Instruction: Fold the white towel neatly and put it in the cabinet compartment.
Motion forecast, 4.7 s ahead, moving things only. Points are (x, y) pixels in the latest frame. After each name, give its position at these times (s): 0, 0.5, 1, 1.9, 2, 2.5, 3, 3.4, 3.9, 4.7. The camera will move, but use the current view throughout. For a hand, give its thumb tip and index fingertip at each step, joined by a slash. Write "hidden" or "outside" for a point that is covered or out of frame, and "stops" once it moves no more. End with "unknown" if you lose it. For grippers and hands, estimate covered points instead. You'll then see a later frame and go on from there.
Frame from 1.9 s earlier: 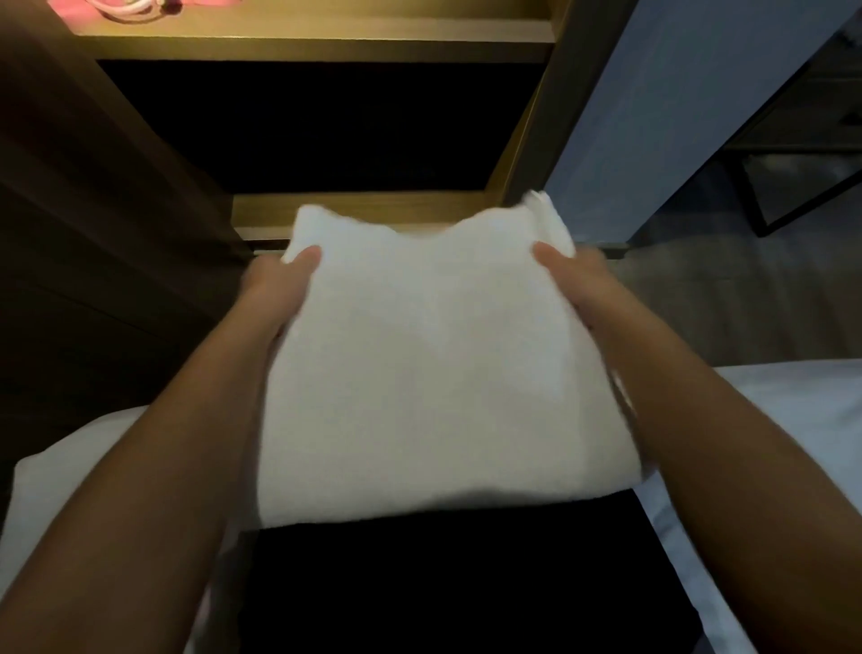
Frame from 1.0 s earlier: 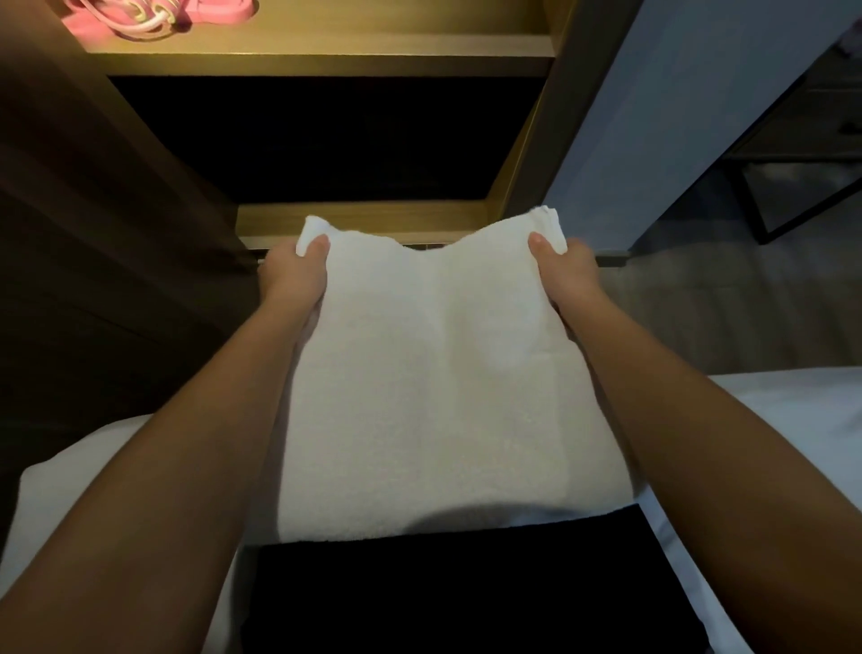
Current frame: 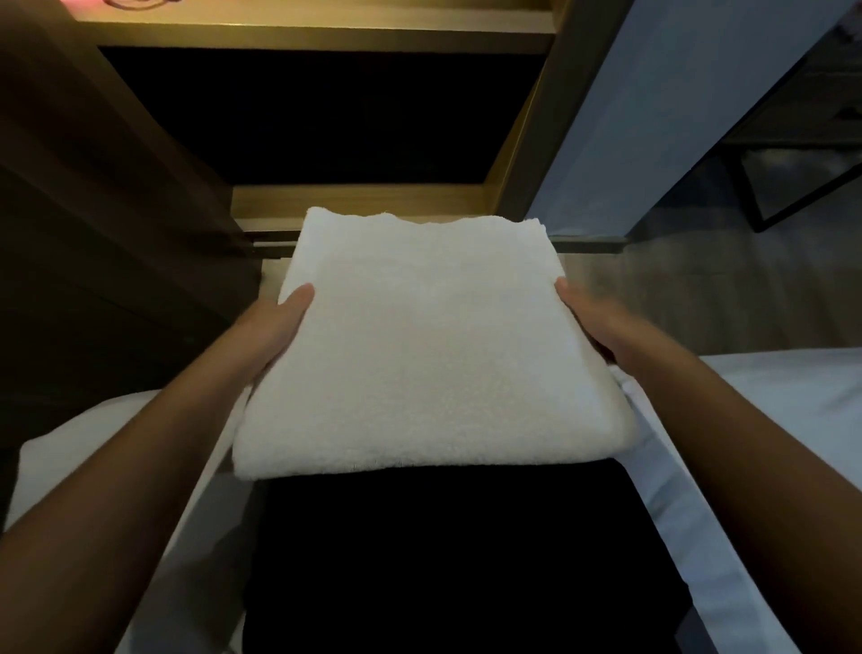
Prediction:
left hand: (307, 282)/(293, 311) (301, 309)/(298, 321) (288, 356)/(284, 374) (302, 332)/(278, 304) (332, 356)/(312, 295) (399, 340)/(374, 292) (421, 285)/(404, 246) (365, 274)/(323, 259) (388, 242)/(358, 201) (371, 330)/(371, 276)
right hand: (554, 276)/(549, 315) (557, 305)/(560, 317) (586, 338)/(589, 356) (565, 324)/(579, 303) (564, 342)/(577, 293) (488, 347)/(506, 295) (445, 284)/(460, 244) (507, 274)/(531, 266) (469, 242)/(484, 216) (501, 311)/(501, 267)

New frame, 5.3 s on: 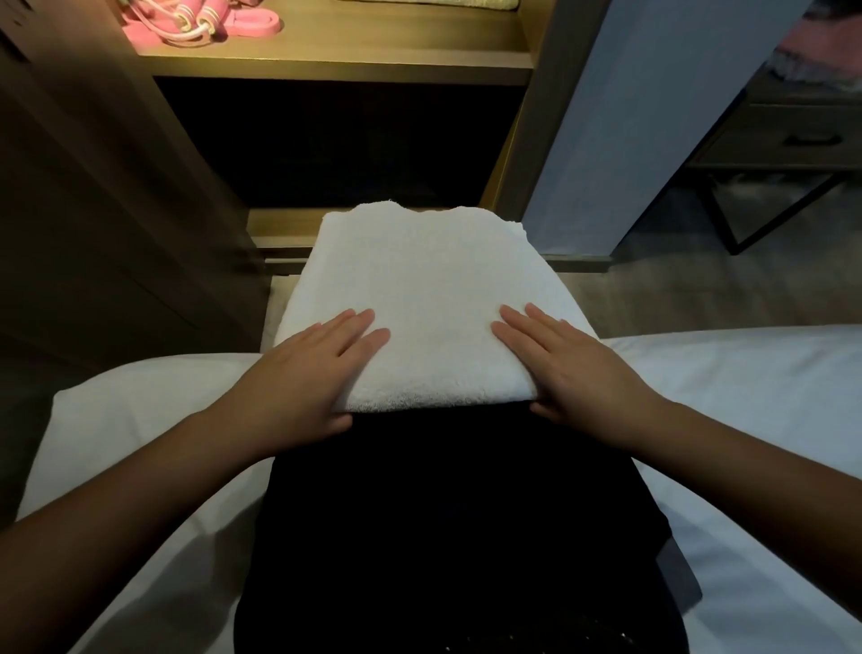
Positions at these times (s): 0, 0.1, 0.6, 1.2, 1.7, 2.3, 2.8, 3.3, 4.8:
white towel: (431, 307) (433, 305) (444, 366) (426, 311) (423, 318) (430, 283) (431, 273) (424, 273) (422, 266)
left hand: (367, 416)/(391, 325) (361, 395)/(383, 326) (301, 366)/(342, 379) (314, 246)/(295, 249) (296, 281)/(287, 300) (320, 235)/(298, 262) (431, 259)/(431, 228) (401, 354)/(408, 263) (388, 312)/(380, 267)
right hand: (516, 400)/(493, 319) (527, 386)/(497, 322) (597, 365)/(545, 366) (535, 240)/(535, 262) (523, 241)/(535, 240) (538, 246)/(542, 274) (454, 257)/(454, 229) (472, 337)/(465, 251) (467, 330)/(444, 260)

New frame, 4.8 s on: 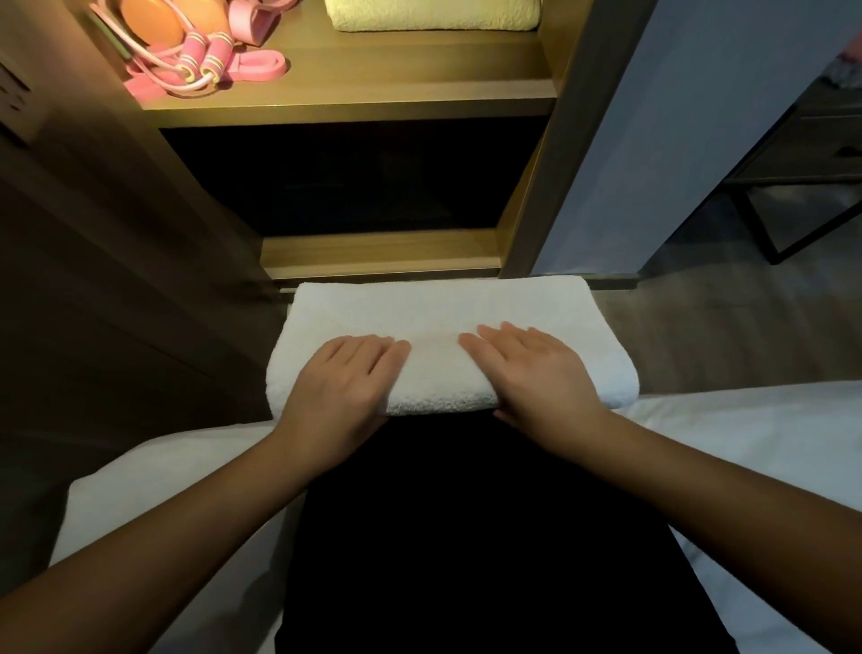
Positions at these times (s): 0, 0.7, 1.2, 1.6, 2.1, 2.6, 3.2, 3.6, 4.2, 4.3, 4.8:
white towel: (444, 345) (423, 347) (440, 354) (445, 353) (451, 345) (446, 338) (445, 334) (448, 312) (450, 334) (451, 337) (449, 345)
left hand: (409, 400)/(399, 348) (337, 311)/(326, 334) (396, 325)/(357, 292) (329, 312)/(341, 360) (328, 323)/(331, 364) (323, 286)/(305, 320) (335, 275)/(326, 313) (318, 254)/(302, 288) (395, 264)/(378, 241) (443, 287)/(432, 262) (410, 317)/(394, 284)
right hand: (496, 414)/(468, 336) (491, 301)/(512, 314) (483, 325)/(520, 288) (551, 299)/(555, 339) (560, 299)/(598, 279) (557, 283)/(565, 321) (551, 267)/(538, 288) (568, 243)/(564, 277) (506, 268)/(515, 242) (470, 292)/(474, 265) (492, 311)/(512, 280)

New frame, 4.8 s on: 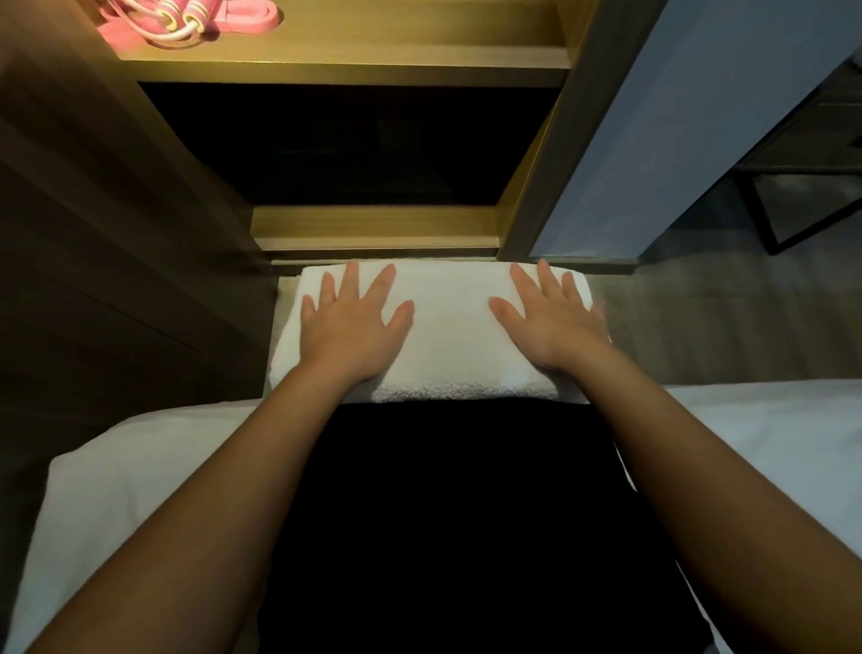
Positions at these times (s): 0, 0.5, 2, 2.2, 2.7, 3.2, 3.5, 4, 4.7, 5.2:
white towel: (444, 330) (446, 324) (447, 326) (446, 326) (443, 329) (443, 331) (443, 333) (442, 323) (428, 13) outside
left hand: (406, 301)/(390, 265) (382, 273)/(365, 253) (413, 376)/(381, 320) (346, 359)/(341, 320) (322, 388)/(333, 326) (297, 389)/(335, 330) (290, 321)/(271, 284) (311, 309)/(323, 331) (272, 16)/(280, 38) outside
right hand: (491, 298)/(513, 265) (505, 275)/(509, 253) (519, 376)/(520, 319) (546, 382)/(556, 323) (570, 381)/(572, 320) (565, 386)/(571, 322) (610, 312)/(613, 286) (587, 313)/(580, 322) (583, 15)/(579, 21) (547, 4)/(555, 29)

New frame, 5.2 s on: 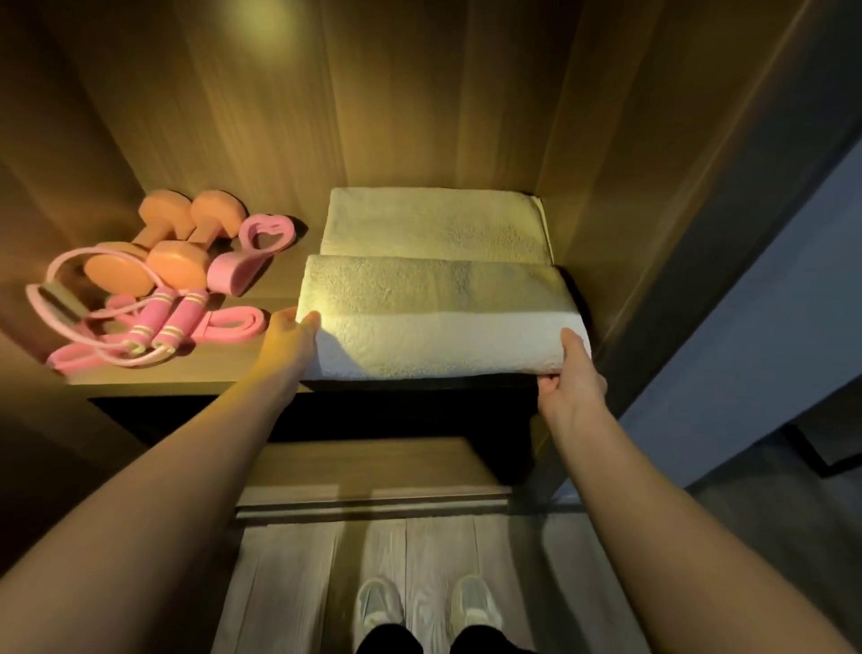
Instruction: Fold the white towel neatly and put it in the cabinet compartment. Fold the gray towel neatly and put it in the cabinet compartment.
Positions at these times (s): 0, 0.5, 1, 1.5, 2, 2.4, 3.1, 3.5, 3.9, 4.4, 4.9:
white towel: (439, 317) (445, 313) (439, 311) (439, 304) (438, 305) (442, 297) stops
gray textured towel: outside outside outside outside outside outside outside outside outside outside (831, 271)
left hand: (314, 308)/(307, 312) (337, 309)/(311, 284) (365, 370)/(386, 293) (392, 351)/(390, 290) (409, 309)/(392, 284) (388, 293)/(364, 257) outside/(775, 263) outside outside outside outside/(861, 264)
right hand: (554, 330)/(563, 343) (551, 318)/(551, 326) (526, 357)/(501, 284) (506, 355)/(496, 292) (492, 307)/(492, 275) (508, 294)/(520, 258) outside/(835, 275) outside outside outside outside

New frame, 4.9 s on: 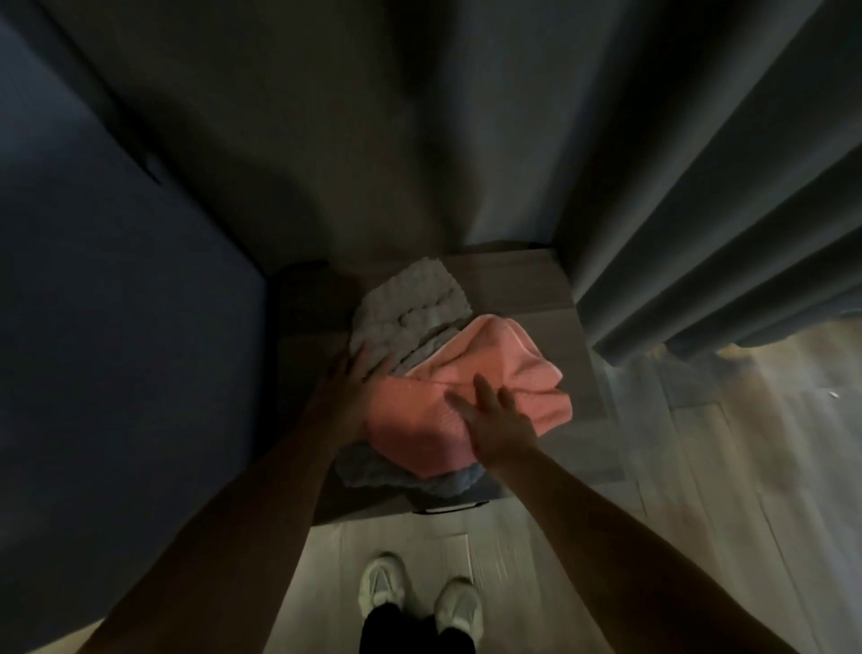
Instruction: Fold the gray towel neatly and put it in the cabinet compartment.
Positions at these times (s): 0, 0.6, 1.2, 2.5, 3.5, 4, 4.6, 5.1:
gray textured towel: (404, 337) (404, 470) outside outside outside outside outside outside
coral pink towel: (465, 398) (470, 522) outside outside outside outside outside outside
left hand: (378, 411)/(390, 353) (410, 522)/(398, 486) outside outside outside unknown
right hand: (463, 430)/(447, 389) (522, 539)/(493, 486) outside outside outside outside outside outside

